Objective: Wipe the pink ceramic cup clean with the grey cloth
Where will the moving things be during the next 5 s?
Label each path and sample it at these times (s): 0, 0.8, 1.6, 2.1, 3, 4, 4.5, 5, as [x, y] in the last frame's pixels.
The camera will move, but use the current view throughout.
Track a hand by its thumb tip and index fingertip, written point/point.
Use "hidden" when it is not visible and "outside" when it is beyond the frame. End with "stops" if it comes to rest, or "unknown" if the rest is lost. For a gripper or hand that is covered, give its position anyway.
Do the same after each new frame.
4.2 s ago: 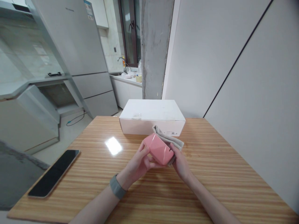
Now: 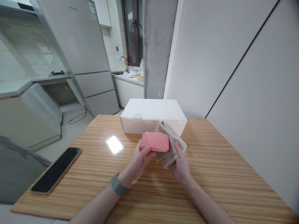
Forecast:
pink ceramic cup: [155, 142] [155, 142] [154, 145] [159, 143] [154, 146] [158, 148] [153, 147] [160, 144]
left hand: [149, 145]/[153, 137] [147, 142]/[146, 135] [154, 149]/[145, 135] [149, 144]/[148, 133] [157, 152]/[142, 132] [151, 149]/[155, 142] [154, 150]/[146, 138] [149, 145]/[148, 134]

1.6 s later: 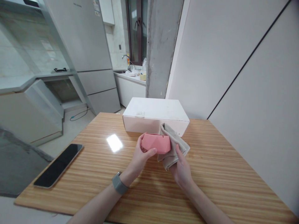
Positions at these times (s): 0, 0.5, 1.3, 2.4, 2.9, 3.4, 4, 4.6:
pink ceramic cup: [156, 144] [162, 142] [156, 145] [161, 147] [155, 146] [162, 144] [158, 145] [159, 147]
left hand: [157, 148]/[148, 134] [152, 143]/[151, 133] [159, 151]/[144, 131] [153, 148]/[157, 142] [156, 149]/[148, 137] [152, 144]/[151, 133] [156, 148]/[149, 133] [150, 140]/[148, 131]

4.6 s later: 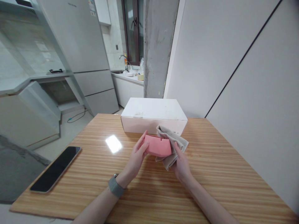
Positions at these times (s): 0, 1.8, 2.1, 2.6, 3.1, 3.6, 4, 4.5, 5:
pink ceramic cup: [157, 146] [156, 145] [150, 146] [163, 147] [156, 147] [161, 144] [162, 146] [157, 148] [162, 152]
grey cloth: [174, 144] [173, 144] [163, 145] [180, 141] [173, 145] [177, 141] [179, 141] [174, 142] [177, 142]
left hand: [149, 140]/[147, 131] [149, 143]/[149, 137] [151, 145]/[146, 137] [152, 143]/[151, 135] [149, 143]/[152, 138] [150, 142]/[151, 135] [155, 150]/[155, 136] [162, 155]/[147, 133] [161, 155]/[153, 139]
right hand: [174, 140]/[167, 137] [171, 145]/[166, 138] [163, 154]/[159, 139] [179, 142]/[176, 135] [172, 145]/[167, 138] [175, 143]/[172, 136] [181, 140]/[175, 135] [172, 147]/[168, 135] [177, 139]/[173, 135]

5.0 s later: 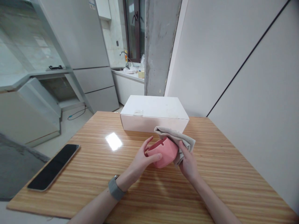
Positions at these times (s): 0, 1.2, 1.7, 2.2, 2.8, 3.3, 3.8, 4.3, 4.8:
pink ceramic cup: [162, 152] [159, 153] [156, 154] [161, 152] [159, 156] [162, 153] [159, 153] [161, 151] [159, 154]
grey cloth: [178, 141] [174, 140] [169, 144] [174, 142] [170, 146] [175, 142] [170, 146] [174, 145] [170, 148]
left hand: [161, 154]/[153, 138] [158, 149]/[157, 140] [154, 144]/[158, 140] [161, 157]/[156, 140] [157, 148]/[158, 142] [166, 166]/[156, 139] [155, 149]/[153, 138] [163, 159]/[155, 139] [154, 148]/[155, 137]
right hand: [179, 139]/[174, 135] [175, 142]/[168, 138] [170, 147]/[165, 139] [174, 141]/[165, 138] [170, 148]/[165, 138] [175, 142]/[166, 139] [169, 149]/[164, 138] [174, 144]/[167, 133] [170, 154]/[163, 143]

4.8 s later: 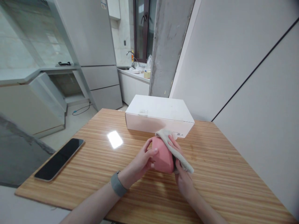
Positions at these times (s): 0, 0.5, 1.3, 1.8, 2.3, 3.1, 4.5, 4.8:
pink ceramic cup: [163, 156] [165, 153] [160, 150] [161, 148] [158, 148] [158, 151] [158, 150] [156, 145]
grey cloth: [174, 150] [178, 148] [175, 149] [176, 149] [173, 148] [171, 151] [170, 152] [180, 148]
left hand: [159, 149]/[158, 138] [167, 163]/[161, 139] [158, 148]/[157, 136] [159, 151]/[152, 138] [153, 142]/[158, 137] [152, 140]/[158, 138] [158, 149]/[162, 141] [145, 135]/[160, 140]
right hand: [175, 157]/[167, 145] [179, 151]/[172, 140] [174, 155]/[166, 144] [175, 152]/[167, 141] [171, 156]/[166, 146] [171, 161]/[164, 146] [173, 163]/[165, 149] [183, 148]/[176, 138]

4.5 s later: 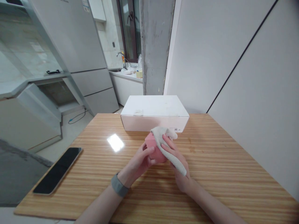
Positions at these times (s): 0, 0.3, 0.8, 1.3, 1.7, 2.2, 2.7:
pink ceramic cup: [156, 148] [153, 143] [159, 149] [155, 146] [153, 144] [155, 142] [146, 137]
grey cloth: [167, 148] [177, 143] [172, 141] [171, 145] [170, 148] [172, 148] hidden
left hand: [155, 147]/[159, 138] [141, 134]/[158, 137] [153, 144]/[160, 140] [152, 141]/[154, 140] [158, 148]/[145, 134] [162, 156]/[149, 129] [154, 146]/[138, 123]
right hand: [171, 159]/[162, 145] [180, 143]/[172, 134] [173, 140]/[165, 134] [171, 143]/[162, 141] [172, 141]/[162, 141] [174, 137]/[165, 136] unknown

